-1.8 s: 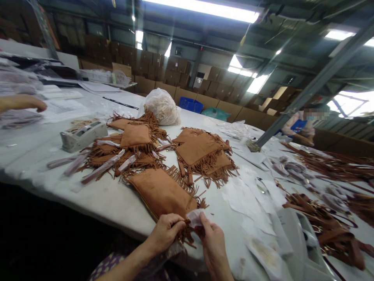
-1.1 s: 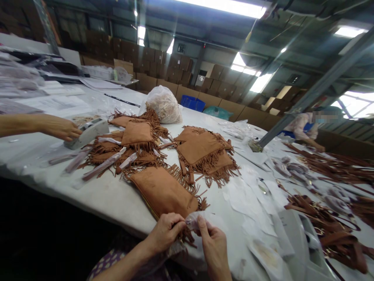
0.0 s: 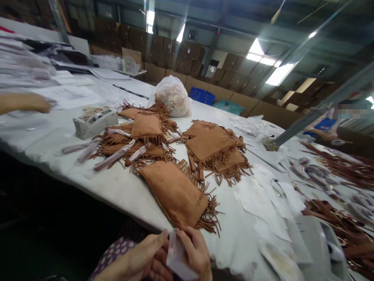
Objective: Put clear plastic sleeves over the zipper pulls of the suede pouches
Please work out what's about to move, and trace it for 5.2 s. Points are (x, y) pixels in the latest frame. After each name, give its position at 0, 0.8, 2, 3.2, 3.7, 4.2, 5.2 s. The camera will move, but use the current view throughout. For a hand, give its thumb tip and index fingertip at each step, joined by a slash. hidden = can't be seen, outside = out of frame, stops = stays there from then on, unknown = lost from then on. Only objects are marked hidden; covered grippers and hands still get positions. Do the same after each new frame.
clear plastic sleeve: (178, 258) (153, 263) (154, 273) (157, 270) (168, 269) (158, 268) (161, 267)
left hand: (169, 228)/(173, 250) (169, 226)/(172, 247) (178, 237)/(174, 257) (171, 232)/(169, 244) (173, 242)/(169, 247) (170, 235)/(169, 244) (181, 236)/(172, 241)
right hand: (180, 241)/(175, 234) (182, 239)/(177, 227) (183, 246)/(179, 238) (180, 247)/(177, 250) (180, 242)/(180, 246) (189, 249)/(183, 256) (187, 249)/(190, 238)

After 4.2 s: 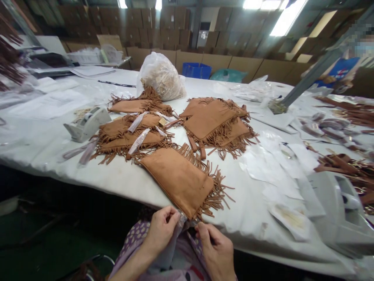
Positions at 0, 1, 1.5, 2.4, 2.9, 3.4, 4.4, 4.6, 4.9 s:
clear plastic sleeve: (172, 242) (173, 241) (176, 241) (172, 232) (171, 236) (178, 222) (181, 226) (183, 227) (179, 233)
left hand: (178, 213)/(179, 221) (187, 212)/(181, 218) (189, 211)/(180, 216) (181, 222)/(178, 234) (175, 218)/(178, 227) (180, 218)/(179, 233) (180, 235)/(190, 235) (179, 234)/(192, 242) (172, 245)/(185, 254)
right hand: (197, 223)/(193, 229) (196, 223)/(199, 213) (193, 220)/(193, 216) (181, 216)/(182, 230) (182, 215)/(185, 230) (181, 218)/(184, 230) (186, 207)/(185, 227) (182, 216)/(182, 228) (184, 215)/(184, 231)

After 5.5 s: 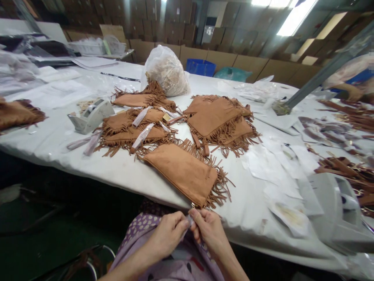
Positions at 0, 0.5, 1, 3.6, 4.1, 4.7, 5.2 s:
left hand: (190, 219)/(189, 231) (180, 222)/(178, 234) (187, 222)/(187, 234) unknown
right hand: (191, 206)/(192, 223) (198, 216)/(194, 216) (186, 212)/(188, 218) (250, 249)/(242, 251) (187, 224)/(185, 233) (187, 220)/(189, 227) (185, 220)/(188, 232)

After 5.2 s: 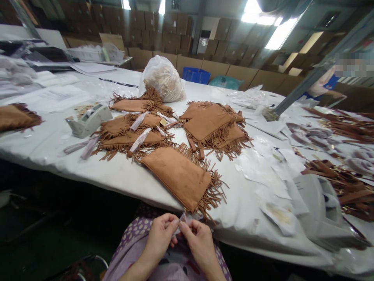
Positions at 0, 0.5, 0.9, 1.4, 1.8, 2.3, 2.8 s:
clear plastic sleeve: (179, 225) (179, 223) (183, 221) (185, 221) (173, 239) (162, 215) (159, 231)
left hand: (181, 217)/(179, 222) (179, 217)/(176, 226) (179, 225)/(181, 232) (184, 219)/(177, 224) (181, 227)/(184, 221) (165, 205)/(166, 200) (150, 235)/(155, 225)
right hand: (181, 221)/(184, 233) (191, 219)/(191, 230) (185, 224)/(187, 217) (191, 221)/(191, 215) (190, 218)/(192, 212) (196, 214)/(197, 210) (189, 210)/(193, 204)

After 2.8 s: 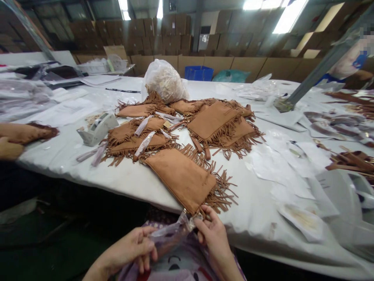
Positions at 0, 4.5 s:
brown fringed suede pouch: (182, 178) (132, 130)
brown fringed suede pouch: (183, 107) (191, 163)
left hand: (157, 241)/(162, 230) (204, 170)/(194, 178)
right hand: (195, 215)/(200, 207) (192, 193)/(193, 187)

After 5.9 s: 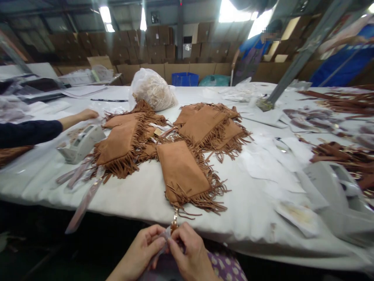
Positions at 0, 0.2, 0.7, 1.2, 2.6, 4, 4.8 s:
clear plastic sleeve: (161, 246) (158, 245) (162, 237) (155, 250) hidden (157, 260) (150, 266)
right hand: (169, 238)/(169, 244) (165, 244)/(164, 247) (172, 238)/(171, 243) (172, 215)/(169, 233) (175, 213)/(170, 216) (171, 207)/(174, 214) (168, 210)/(168, 220)

